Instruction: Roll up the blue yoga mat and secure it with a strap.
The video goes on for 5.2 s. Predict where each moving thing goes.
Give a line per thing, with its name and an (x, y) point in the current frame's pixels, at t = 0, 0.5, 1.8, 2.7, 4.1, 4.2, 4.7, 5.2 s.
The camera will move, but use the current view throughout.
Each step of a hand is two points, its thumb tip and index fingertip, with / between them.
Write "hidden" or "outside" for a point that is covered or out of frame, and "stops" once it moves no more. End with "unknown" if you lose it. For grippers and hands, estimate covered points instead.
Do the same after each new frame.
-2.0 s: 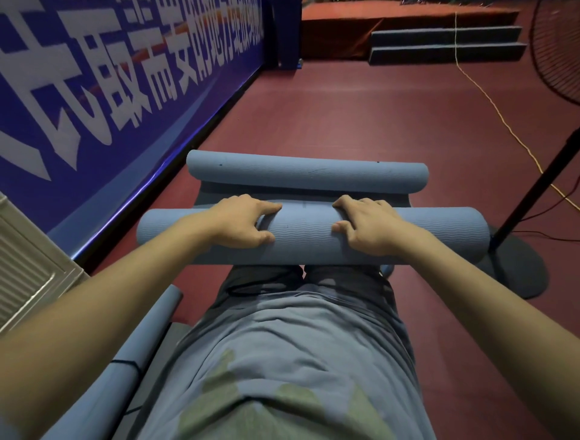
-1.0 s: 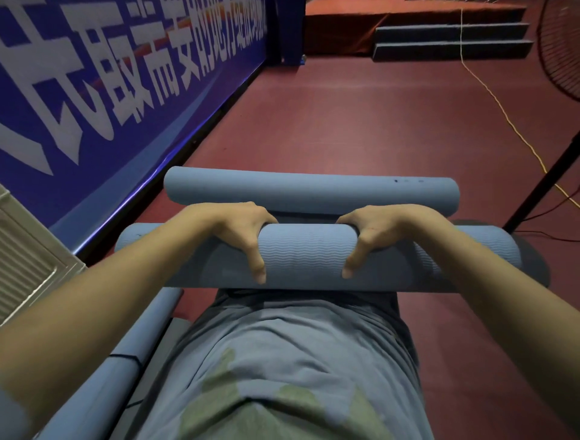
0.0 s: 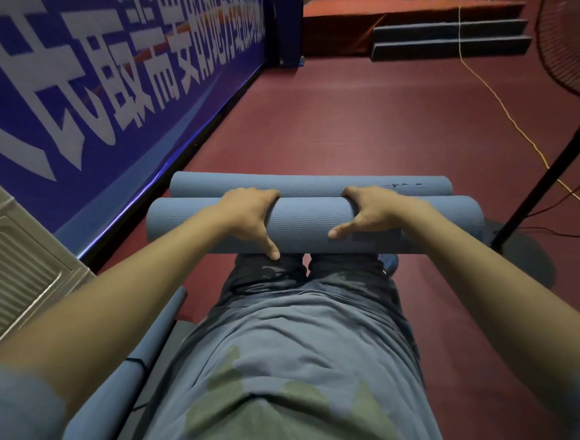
blue yoga mat: (314, 223) (311, 224) (315, 240) (313, 225) (311, 218) (310, 218) (309, 190) (325, 122)
left hand: (279, 260)/(275, 208) (280, 259)/(274, 212) (276, 253)/(287, 211) (268, 265)/(279, 198) (290, 248)/(277, 253) (287, 255)/(283, 262) (286, 213)/(283, 198) (329, 145)/(302, 105)
right hand: (329, 238)/(344, 207) (325, 235)/(344, 208) (325, 201)/(348, 201) (337, 193)/(355, 210) (325, 254)/(326, 188) (326, 254)/(328, 190) (332, 231)/(352, 174) (327, 145)/(342, 109)

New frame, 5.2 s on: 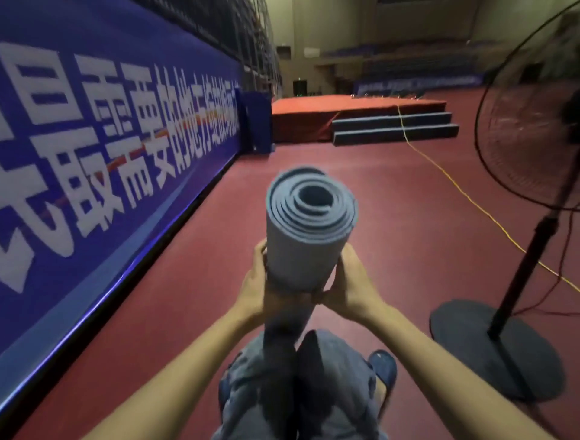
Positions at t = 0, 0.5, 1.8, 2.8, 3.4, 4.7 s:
blue yoga mat: (301, 259) (289, 302) (284, 299) (287, 304) stops
black cord strap: hidden hidden (276, 371) (284, 272) (282, 270) (293, 329)
left hand: (309, 296)/(275, 243) (304, 311)/(274, 275) (285, 326)/(276, 328) (264, 256)/(264, 256) (255, 260)/(262, 271) (260, 312)/(262, 313)
right hand: (306, 293)/(318, 246) (288, 314)/(310, 259) (280, 303)/(285, 269) (311, 282)/(309, 267) (316, 272)/(309, 278) (332, 311)/(345, 310)

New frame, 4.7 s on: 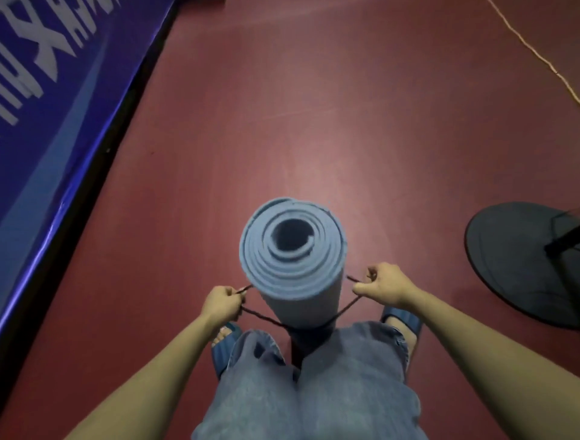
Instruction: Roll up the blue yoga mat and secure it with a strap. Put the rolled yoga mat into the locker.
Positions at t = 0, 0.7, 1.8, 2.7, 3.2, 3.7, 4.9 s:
blue yoga mat: (297, 277) (281, 291) hidden hidden hidden hidden hidden
black cord strap: (295, 327) (289, 345) hidden hidden hidden hidden hidden
left hand: (239, 297)/(241, 305) (282, 344)/(283, 321) unknown
right hand: (354, 288)/(376, 286) (313, 326)/(306, 308) unknown

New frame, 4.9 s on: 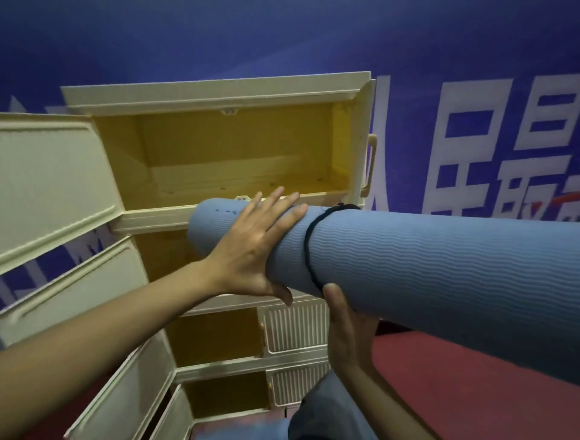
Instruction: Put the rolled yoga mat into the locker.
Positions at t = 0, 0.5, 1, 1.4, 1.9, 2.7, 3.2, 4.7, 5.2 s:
blue yoga mat: (362, 259) (388, 262) (322, 208) (289, 171) (240, 164) (242, 169) (240, 164) (215, 171) (215, 171)
black cord strap: (309, 245) (331, 242) (254, 194) (230, 170) (219, 172) (221, 174) (242, 182) (237, 173) (237, 173)
cream ribbed locker door: (50, 186) (50, 186) (50, 186) (50, 186) (50, 186) (50, 186) (50, 186) (24, 186) (82, 172)
cream ribbed locker door: (364, 145) (364, 145) (364, 145) (364, 145) (364, 145) (364, 145) (364, 145) (308, 146) (304, 148)
left hand: (299, 297)/(303, 205) (323, 261)/(337, 196) (256, 225)/(260, 162) (229, 205)/(236, 148) (208, 197)/(206, 152) (237, 199)/(216, 163) (258, 184)/(237, 165) (35, 216)/outside (101, 202)/(77, 195)
right hand: (326, 288)/(351, 266) (333, 296)/(347, 280) (355, 281)/(363, 271) (351, 232)/(411, 188) (349, 226)/(368, 205) (355, 230)/(365, 209) (352, 247)/(359, 225) (263, 186)/(264, 188) (257, 187)/(259, 187)

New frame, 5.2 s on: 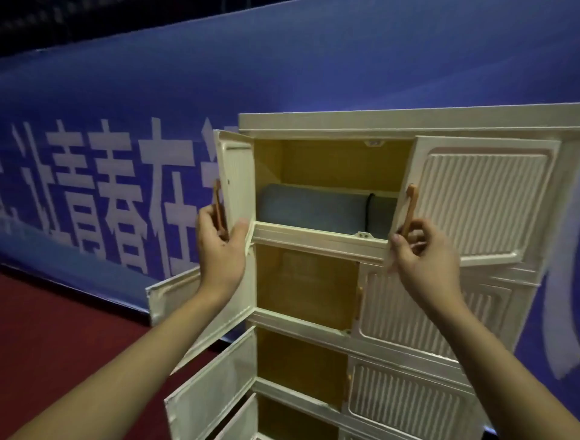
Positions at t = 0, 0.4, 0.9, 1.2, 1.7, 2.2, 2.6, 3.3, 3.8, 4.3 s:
cream ribbed locker door: (236, 186) (302, 184) (303, 199) stops
cream ribbed locker door: (476, 202) (453, 197) (454, 194) (450, 206) stops
cream ribbed locker door: (421, 316) (421, 316) (421, 316) (430, 312) outside stops
left hand: (243, 219)/(228, 210) (355, 209)/(355, 203) (356, 241)/(350, 229) (387, 308)/(356, 277) outside outside outside outside outside outside
right hand: (393, 234)/(395, 235) (380, 218)/(370, 224) (374, 230)/(373, 212) (395, 362)/(389, 350) outside outside outside outside outside outside

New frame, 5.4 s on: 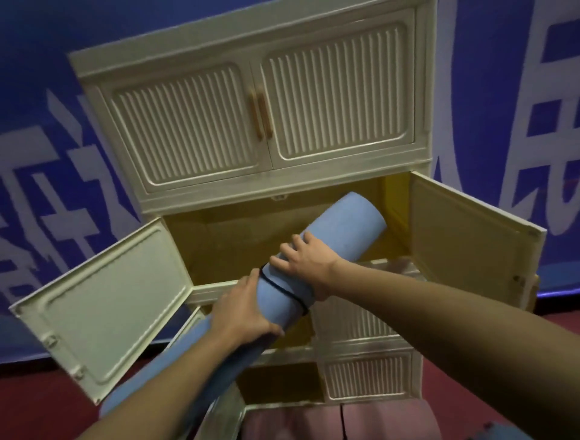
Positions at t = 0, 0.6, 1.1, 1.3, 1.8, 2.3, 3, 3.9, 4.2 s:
blue yoga mat with black band: (267, 304) (284, 235) (287, 228) (287, 231) (289, 240) (290, 244) (254, 260) stops
cream ribbed locker door: (104, 304) (104, 304) (104, 304) (104, 304) (104, 304) (104, 304) (104, 304) (128, 296) (190, 272)
cream ribbed locker door: (476, 245) (476, 245) (476, 245) (476, 245) (476, 245) (476, 245) (465, 257) (374, 236) (368, 234)
left hand: (292, 332)/(263, 271) (302, 272)/(297, 224) (301, 257)/(301, 218) (266, 251)/(261, 234) (270, 264)/(254, 254) (272, 288)/(266, 247) (335, 307)/(345, 273) (94, 339)/(58, 333) (217, 299)/(195, 293)
right hand: (316, 294)/(276, 254) (333, 269)/(315, 220) (335, 254)/(324, 213) (334, 258)/(320, 213) (339, 259)/(320, 221) (341, 256)/(337, 235) (460, 226)/(472, 208) (307, 260)/(322, 215) (307, 266)/(325, 229)

